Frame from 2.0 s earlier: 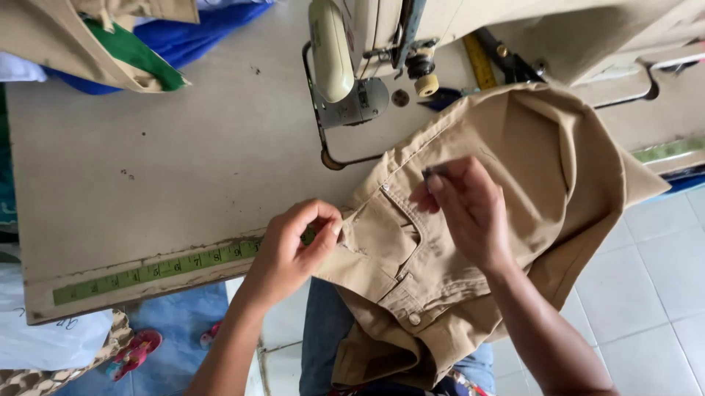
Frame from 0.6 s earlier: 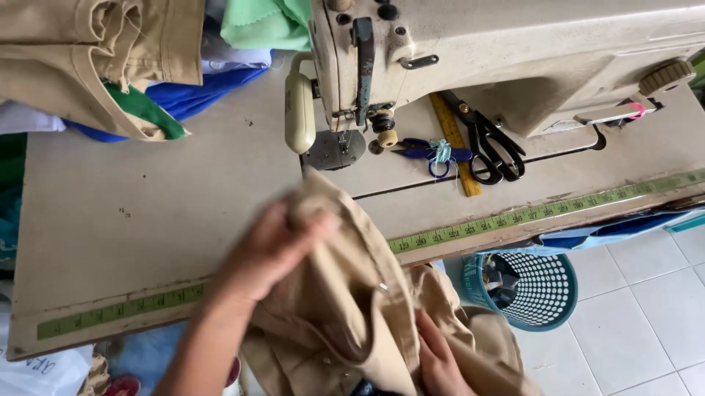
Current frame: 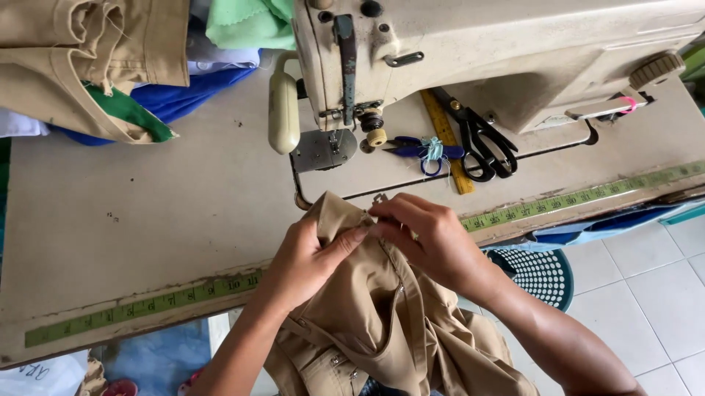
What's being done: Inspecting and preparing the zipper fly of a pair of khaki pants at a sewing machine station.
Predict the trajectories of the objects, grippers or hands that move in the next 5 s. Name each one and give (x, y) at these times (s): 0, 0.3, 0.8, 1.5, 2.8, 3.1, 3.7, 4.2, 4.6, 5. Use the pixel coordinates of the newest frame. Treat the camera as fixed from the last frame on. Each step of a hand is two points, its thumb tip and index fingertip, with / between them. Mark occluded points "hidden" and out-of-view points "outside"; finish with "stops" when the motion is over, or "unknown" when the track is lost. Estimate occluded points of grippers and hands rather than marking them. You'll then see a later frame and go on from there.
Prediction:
khaki pants: (369, 308) (363, 295) (368, 292) (363, 292) (350, 314) (346, 317) (354, 325) (337, 273) (321, 260) (328, 298)
small razor blade: (380, 200) (391, 199) (385, 238) (395, 245) (383, 271) (388, 284) (389, 248) (400, 191) (384, 166) (407, 157)
left hand: (375, 234)/(370, 232) (361, 229)/(364, 217) (363, 228)/(363, 220) (355, 240)/(352, 251) (350, 275)/(323, 287) (342, 277)/(332, 289) (271, 326)/(282, 304) (231, 261)/(242, 268) (409, 357)/(405, 353) outside
right hand: (373, 227)/(368, 214) (387, 209)/(387, 216) (386, 247)/(382, 235) (390, 247)/(388, 242) (375, 268)/(377, 268) (380, 279)/(382, 274) (392, 252)/(382, 254) (398, 194)/(396, 202) (384, 171)/(378, 168) (407, 162)/(402, 169)

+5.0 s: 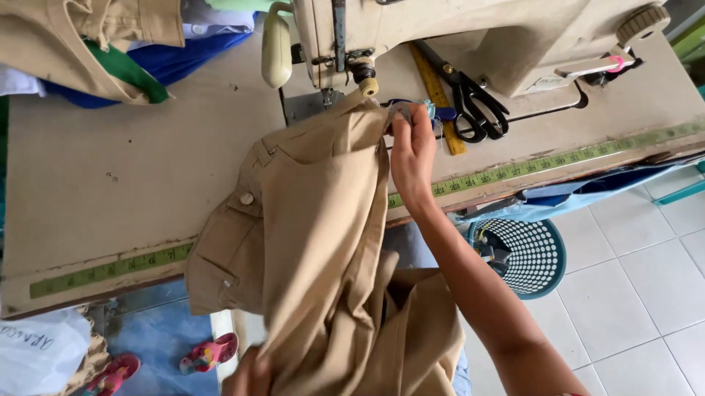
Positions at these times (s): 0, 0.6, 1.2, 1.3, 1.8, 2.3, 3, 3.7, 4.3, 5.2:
khaki pants: (325, 253) (333, 254) (326, 217) (310, 220) (312, 233) (314, 234) (316, 237) (317, 230) (318, 229) (313, 234)
small razor blade: (401, 111) (391, 268) (382, 264) (402, 269) (404, 220) (339, 148) (350, 130) (363, 151) (366, 156) (359, 176)
left hand: (263, 355)/(271, 354) (346, 221)/(283, 178) (249, 186)/(263, 173) (201, 174)/(226, 167) (301, 168)/(307, 154) (317, 148)/(330, 135) (334, 139)/(338, 135) (343, 163)/(338, 164) (329, 171)/(327, 173) (323, 181)/(319, 191)
right hand: (400, 116)/(396, 124) (392, 277)/(382, 260) (383, 273)/(377, 266) (401, 269)/(396, 288) (408, 227)/(409, 227) (338, 150)/(339, 143) (348, 138)/(353, 136) (361, 155)/(365, 159) (362, 163)/(372, 169) (355, 180)/(360, 188)

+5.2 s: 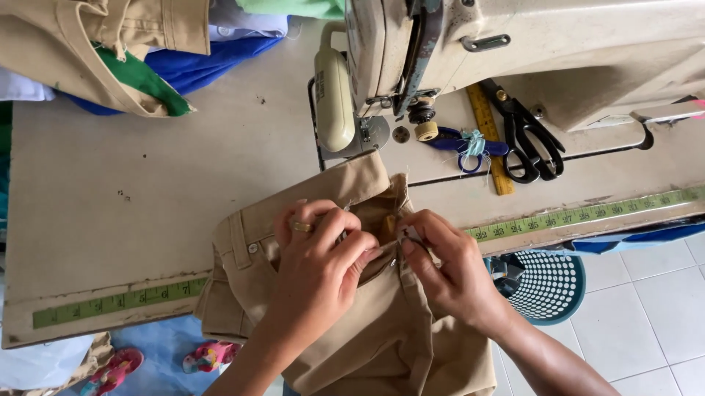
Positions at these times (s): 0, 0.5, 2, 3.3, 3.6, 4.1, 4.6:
khaki pants: (355, 303) (355, 304) (351, 306) (350, 302) (347, 304) (344, 279) (334, 264)
small razor blade: (410, 234) (417, 245) (399, 267) (396, 266) (415, 246) (385, 187) (381, 184)
left hand: (370, 242)/(365, 252) (343, 251)/(341, 261) (368, 266)/(367, 275) (356, 270)/(350, 279) (371, 278)/(354, 262) (355, 243)/(350, 226) (351, 186)/(361, 151)
right hand: (406, 241)/(409, 248) (414, 253)/(419, 261) (396, 272)/(404, 277) (397, 274)/(399, 274) (416, 251)/(416, 261) (386, 189)/(392, 191) (377, 190)/(384, 187)

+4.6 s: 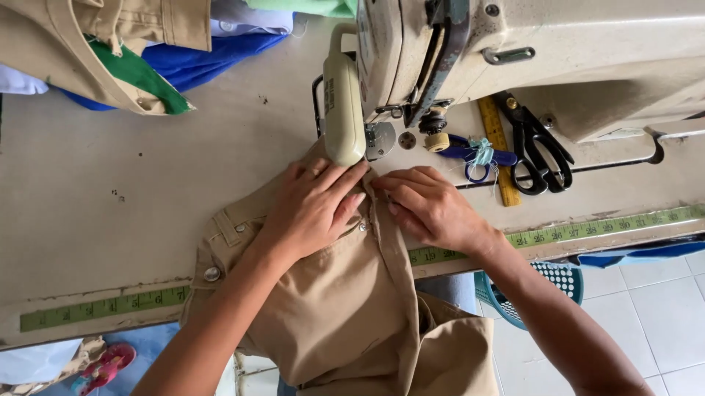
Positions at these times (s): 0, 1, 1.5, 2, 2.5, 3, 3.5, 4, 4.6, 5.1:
khaki pants: (336, 280) (339, 254) (341, 259) (332, 270) (344, 277) (346, 281) (333, 276) (332, 283) stops
small razor blade: (389, 199) (416, 184) (429, 177) (413, 178) (398, 179) (383, 180) (354, 177) (353, 187) (349, 191) (350, 197)
left hand: (356, 198)/(368, 162) (347, 138)/(350, 118) (377, 205)/(344, 193) (335, 180)/(329, 196) (374, 191)/(359, 181) (345, 195)/(336, 200) (343, 202)/(328, 217) (334, 221)/(323, 229) (328, 233)/(314, 239) (321, 245)/(312, 250)
right hand: (385, 206)/(391, 202) (380, 172)/(383, 169) (430, 189)/(429, 189) (380, 373)/(394, 369) (453, 283)/(458, 285) (387, 193)/(388, 197) (356, 189)/(372, 190) (362, 199)/(371, 197) (360, 205)/(365, 204) (357, 211)/(364, 206)

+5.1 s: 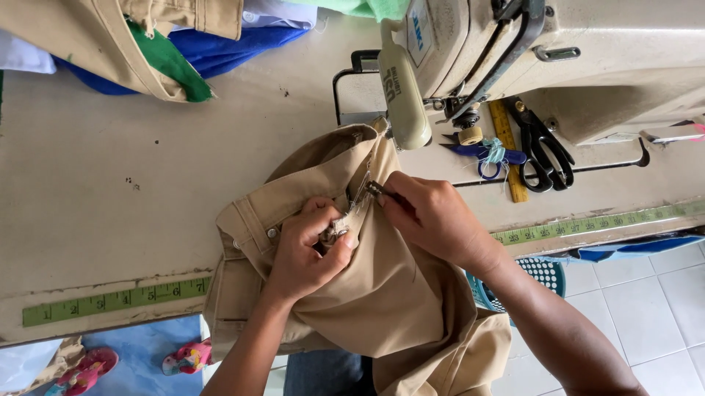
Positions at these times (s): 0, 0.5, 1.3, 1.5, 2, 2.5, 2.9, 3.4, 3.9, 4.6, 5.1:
khaki pants: (358, 273) (363, 276) (371, 287) (365, 284) (367, 299) (361, 295) (355, 253) (357, 253) (364, 260) (358, 265) (355, 273)
small razor blade: (376, 189) (434, 202) (481, 274) (471, 278) (403, 209) (384, 193) (423, 133) (450, 165) (431, 182) (408, 194) (387, 205)
left hand: (353, 235)/(341, 240) (377, 238)/(362, 202) (400, 240)/(389, 248) (389, 235)/(377, 247) (404, 286)/(390, 298) (393, 253)/(394, 251) (368, 147)/(368, 135) (384, 179)/(381, 179) (416, 211)/(416, 198) (388, 239)/(380, 237) (387, 243)/(380, 253)
right hand: (383, 203)/(389, 199) (437, 219)/(435, 228) (492, 287)/(479, 279) (475, 291)/(470, 297) (406, 219)/(411, 219) (383, 197)/(389, 191) (403, 164)/(405, 158) (445, 176)/(445, 174) (438, 199)/(435, 193) (415, 211)/(417, 208) (400, 210)/(404, 212)

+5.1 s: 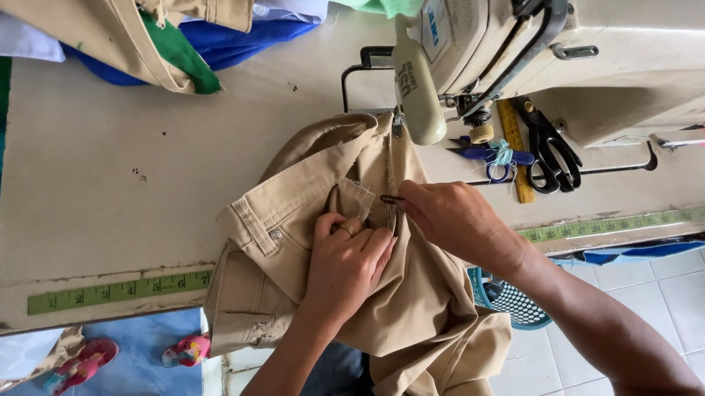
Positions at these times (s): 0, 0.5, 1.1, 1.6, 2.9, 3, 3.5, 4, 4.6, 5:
khaki pants: (358, 266) (360, 265) (362, 263) (362, 260) (378, 277) (368, 274) (364, 264) stops
small razor blade: (391, 199) (399, 201) (402, 209) (402, 216) (459, 259) (456, 233) (410, 209) (410, 220) (405, 221) (402, 223)
left hand: (391, 237)/(383, 247) (393, 248)/(387, 255) (397, 257)/(393, 263) (401, 260)/(391, 266) (407, 239)/(383, 249) (400, 241)/(397, 239) (390, 242)/(387, 242) stops
right hand: (404, 205)/(408, 207) (409, 208)/(413, 208) (415, 214)/(416, 213) (411, 223)/(427, 225) (467, 270)/(456, 265) (458, 241)/(442, 245) (414, 214)/(420, 224) (410, 226)/(414, 234) (407, 230)/(410, 233) (405, 232)/(405, 229)

